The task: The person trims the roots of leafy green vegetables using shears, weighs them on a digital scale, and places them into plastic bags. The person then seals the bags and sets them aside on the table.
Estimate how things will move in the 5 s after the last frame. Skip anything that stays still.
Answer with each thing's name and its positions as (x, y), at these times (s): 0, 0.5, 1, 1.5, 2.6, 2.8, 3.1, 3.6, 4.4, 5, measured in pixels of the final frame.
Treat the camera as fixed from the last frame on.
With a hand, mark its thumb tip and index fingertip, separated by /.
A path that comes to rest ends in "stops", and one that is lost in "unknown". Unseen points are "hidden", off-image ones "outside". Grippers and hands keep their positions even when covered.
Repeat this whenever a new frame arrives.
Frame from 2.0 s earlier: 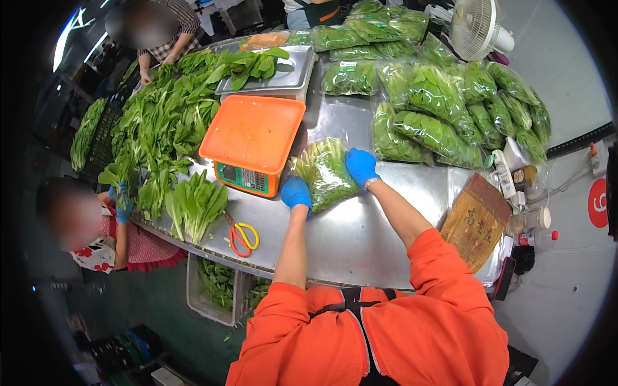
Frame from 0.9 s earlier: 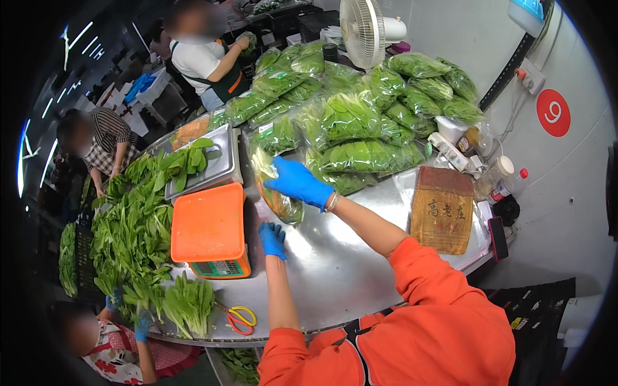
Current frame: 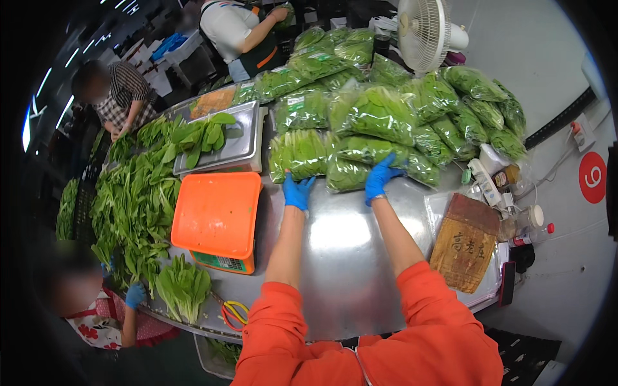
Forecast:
clear plastic bag of leafy greens: (301, 154) (285, 163) stops
left hand: (286, 167)/(294, 165) (288, 262)/(298, 256) (217, 326)/(213, 320) (184, 299)/(184, 296) (185, 297)/(189, 295) (184, 298)/(188, 293) (178, 299)/(182, 295) (175, 302)/(181, 294) (173, 303)/(177, 300) (176, 297)/(179, 293)
right hand: (393, 152)/(407, 165) (426, 235)/(452, 219) (455, 232)/(458, 215) (287, 288)/(285, 278) (187, 306)/(197, 304) (185, 299)/(193, 299) (179, 304)/(176, 304) (183, 309)/(190, 308) (190, 305)/(193, 298) (192, 288)/(197, 287)

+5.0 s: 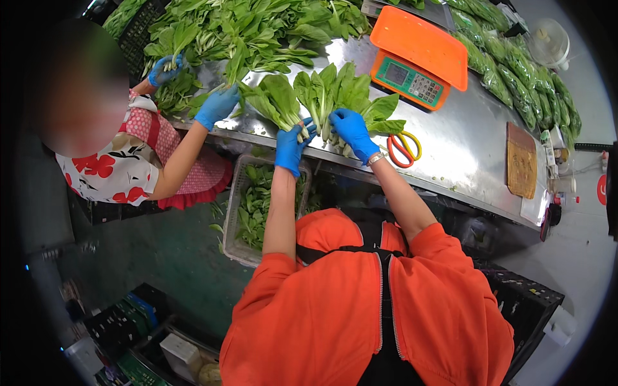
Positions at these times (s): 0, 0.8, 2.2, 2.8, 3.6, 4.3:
bunch of leafy greens: (322, 101) (329, 98) (331, 101) (340, 97) (347, 92) (331, 90)
left hand: (302, 122)/(304, 119) (307, 115)/(311, 116) (316, 120)/(317, 121) (335, 116)/(326, 111) (346, 109)/(344, 111) (326, 108)/(328, 106)
right hand: (332, 115)/(332, 118) (316, 117)/(326, 115) (317, 125)/(320, 122) (349, 122)/(356, 125) (350, 109)/(353, 118) (343, 101)/(344, 109)

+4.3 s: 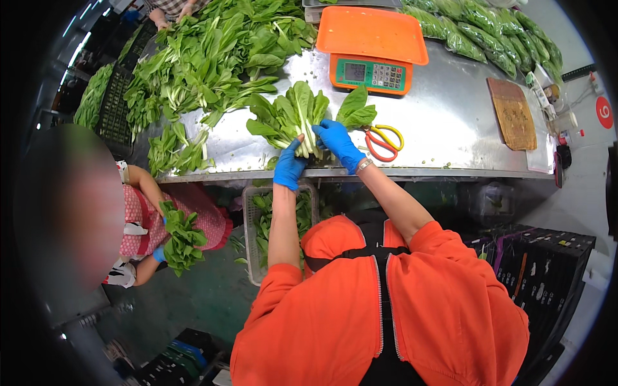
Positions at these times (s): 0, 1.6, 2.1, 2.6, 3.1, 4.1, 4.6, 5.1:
bunch of leafy greens: (297, 118) (306, 117) (308, 115) (321, 101) (324, 90) (316, 114) (345, 95) (316, 87)
left hand: (299, 136)/(301, 132) (313, 135)/(315, 132) (325, 143)/(322, 135) (321, 135)/(318, 125) (301, 120)/(310, 115) (320, 134)/(331, 138) (346, 112)/(366, 104) (309, 97)/(339, 84)
right hand: (313, 126)/(317, 132) (334, 130)/(344, 132) (332, 137)/(333, 129) (316, 144)/(324, 125) (298, 129)/(304, 111) (348, 130)/(329, 133) (380, 128)/(362, 143) (385, 148)/(385, 125)

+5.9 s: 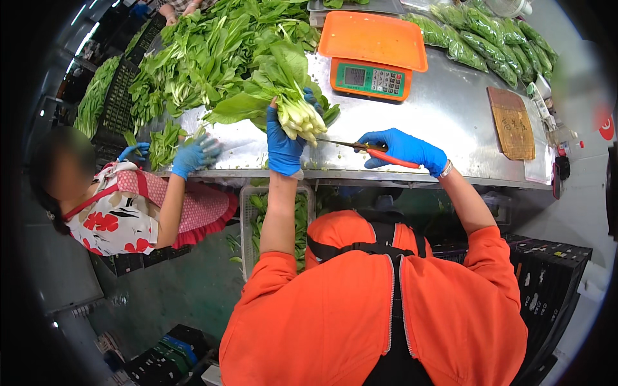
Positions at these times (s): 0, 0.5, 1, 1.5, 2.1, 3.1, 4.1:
bunch of leafy greens: (283, 95) (283, 98) (280, 97) (264, 103) (270, 114) (372, 28) (376, 21)
shears with red and yellow handles: (369, 150) (363, 150) (366, 166) (357, 141) (360, 137) (430, 137) hidden
left hand: (269, 102)/(292, 90) (272, 108)/(298, 96) (268, 105)/(292, 94) (262, 112)/(284, 97) (275, 121)/(294, 109) (367, 49)/(334, 26) (363, 43)/(352, 40)
right hand: (368, 168)/(360, 148) (364, 167)/(356, 150) (370, 170)/(361, 158) (355, 147)/(352, 122) (363, 141)/(351, 122) (430, 142)/(434, 136) (372, 38)/(377, 37)

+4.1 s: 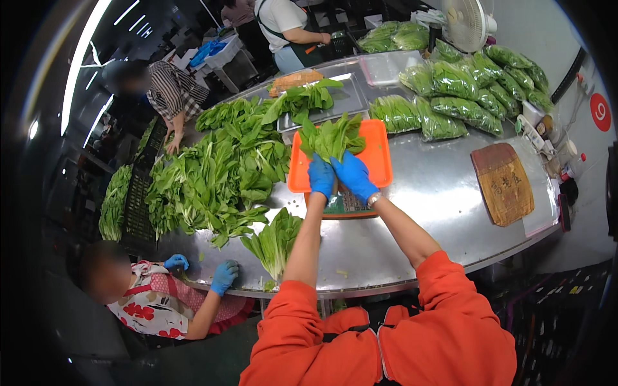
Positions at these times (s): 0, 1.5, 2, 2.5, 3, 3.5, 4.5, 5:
bunch of leafy greens: (331, 140) (344, 157) stops
bunch of leafy greens: (274, 245) (274, 245) (280, 273) (271, 286) (271, 277) (269, 279) (285, 259) (282, 253)
left hand: (330, 161)/(320, 157) (294, 265)/(300, 264) (299, 270)/(304, 268) (289, 274)/(296, 269) (287, 273)/(291, 268) (284, 276)/(290, 268) (300, 255)/(301, 255) (309, 252)/(308, 243)
right hand: (332, 159)/(339, 153) (319, 265)/(339, 264) (307, 273)/(317, 270) (294, 296)/(300, 288) (291, 281)/(291, 274) (300, 267)/(298, 255) (333, 252)/(340, 249) (308, 251)/(312, 243)

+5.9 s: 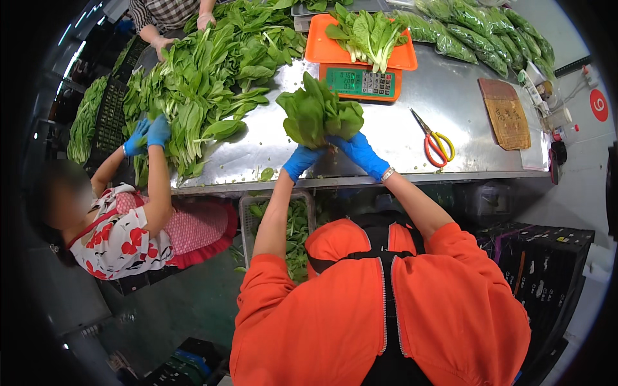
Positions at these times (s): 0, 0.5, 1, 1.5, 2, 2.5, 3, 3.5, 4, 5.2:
bunch of leafy greens: (370, 38) (370, 38) (370, 38) (370, 38) (370, 38) (370, 38) (370, 38) (378, 36) (383, 36) (378, 38)
bunch of leafy greens: (319, 116) (316, 115) (342, 105) (302, 112) (267, 116) (275, 96) (332, 27) (325, 26) (335, 27) (337, 27)
left hand: (332, 149)/(330, 140) (331, 143)/(332, 137) (324, 137)/(311, 126) (327, 126)/(317, 115) (266, 119)/(279, 102) (279, 96)/(292, 83) (347, 42)/(307, 37) (347, 38)/(299, 40) (351, 47)/(304, 35) (354, 32)/(317, 36)
right hand: (332, 142)/(332, 128) (330, 146)/(328, 128) (340, 116)/(328, 119) (307, 146)/(309, 134) (345, 114)/(342, 94) (342, 91)/(330, 83) (394, 53)/(411, 52) (367, 56)/(399, 41) (394, 51)/(416, 41) (386, 46)/(397, 42)

